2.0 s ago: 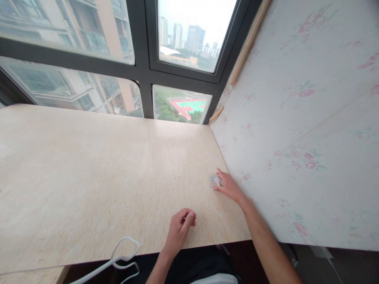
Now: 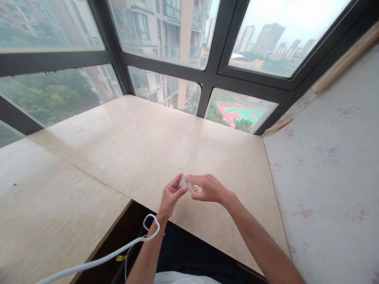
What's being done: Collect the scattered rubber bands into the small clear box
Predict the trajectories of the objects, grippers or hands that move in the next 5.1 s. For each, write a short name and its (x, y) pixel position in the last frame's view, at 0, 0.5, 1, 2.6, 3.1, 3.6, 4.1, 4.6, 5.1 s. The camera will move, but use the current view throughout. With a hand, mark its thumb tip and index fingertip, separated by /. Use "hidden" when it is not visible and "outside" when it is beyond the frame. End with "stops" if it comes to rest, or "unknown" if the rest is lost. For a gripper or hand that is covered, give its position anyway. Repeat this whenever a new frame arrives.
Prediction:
small clear plastic box: (186, 184) (187, 186) (186, 188) (145, 151) (141, 149) (175, 165) (210, 186) (234, 203) (237, 204)
clear plastic box lid: (189, 185) (191, 188) (197, 189) (209, 188) (208, 188) (211, 185) (245, 183) (265, 191) (262, 190)
bunch of colored rubber bands: (186, 185) (187, 187) (186, 187) (146, 152) (149, 157) (144, 154) stops
left hand: (186, 187)/(182, 174) (188, 191)/(185, 177) (186, 192)/(185, 178) (151, 151)/(144, 146) (138, 144)/(139, 139) (180, 171)/(173, 157) (209, 195)/(207, 175) (231, 211)/(235, 188) (232, 211)/(236, 190)
right hand: (193, 190)/(190, 187) (195, 193)/(193, 189) (197, 191)/(194, 190) (213, 183)/(210, 181) (213, 183)/(210, 181) (216, 181)/(213, 179) (251, 185)/(251, 183) (268, 193)/(271, 192) (266, 194)/(270, 190)

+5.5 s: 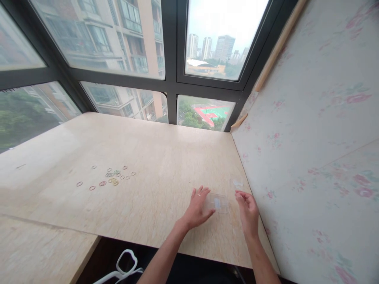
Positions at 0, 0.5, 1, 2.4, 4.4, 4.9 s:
left hand: (213, 210)/(211, 191) (197, 210)/(202, 211) (191, 216)/(194, 216) (158, 228)/(162, 233) (109, 164)/(111, 166) (91, 167)/(95, 166)
right hand: (237, 194)/(237, 193) (208, 212)/(207, 224) (196, 217)/(197, 230) (183, 242)/(188, 257) unknown

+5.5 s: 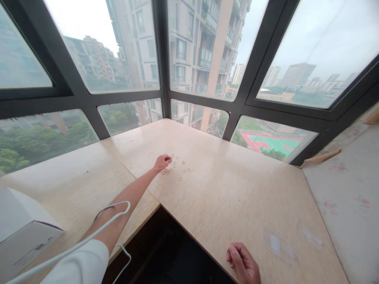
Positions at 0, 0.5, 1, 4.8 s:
left hand: (171, 161)/(172, 161) (174, 161)/(173, 160) (169, 169)/(169, 170) (229, 217)/(231, 218)

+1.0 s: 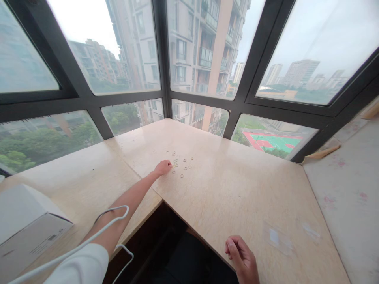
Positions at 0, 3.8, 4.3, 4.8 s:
left hand: (171, 166)/(171, 167) (229, 211)/(231, 212) stops

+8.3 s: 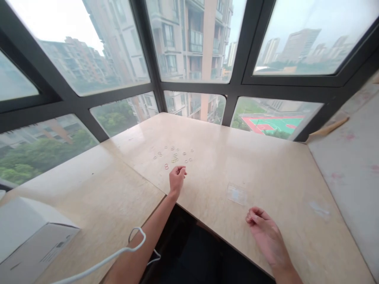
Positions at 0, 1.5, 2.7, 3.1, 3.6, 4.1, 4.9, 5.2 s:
dark green rubber band: (155, 158) (155, 157) (223, 174) (234, 182) (238, 192) hidden hidden hidden
left hand: (185, 169)/(187, 168) (154, 160)/(156, 159) (220, 175)/(218, 170) (229, 182)/(232, 179) (214, 177)/(215, 175) (200, 183)/(204, 181) stops
right hand: (254, 214)/(253, 210) (250, 213)/(253, 211) (253, 212)/(252, 208) (253, 211)/(252, 207) (252, 212)/(252, 207) (236, 212)/(237, 207) (178, 157)/(172, 153) (178, 156)/(172, 154)

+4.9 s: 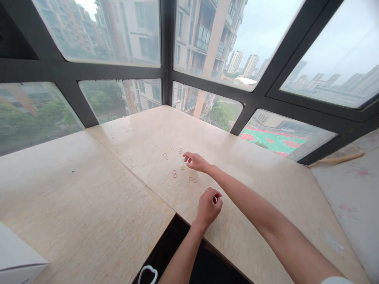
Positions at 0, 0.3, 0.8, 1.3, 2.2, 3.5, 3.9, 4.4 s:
green rubber band: hidden (183, 160) (186, 159) (212, 166) (261, 206) hidden hidden hidden
left hand: (216, 200)/(221, 199) (216, 200)/(220, 198) (216, 200)/(220, 198) (216, 196)/(220, 195) (219, 195)/(220, 193) (201, 169)/(199, 167) (185, 161)/(181, 157) (185, 165)/(186, 160)
right hand: (189, 164)/(182, 158) (187, 161)/(180, 159) (188, 161)/(182, 157) (213, 168)/(211, 161) (266, 210)/(258, 201) (289, 239)/(279, 229) (286, 240)/(279, 232) (284, 239)/(278, 232)

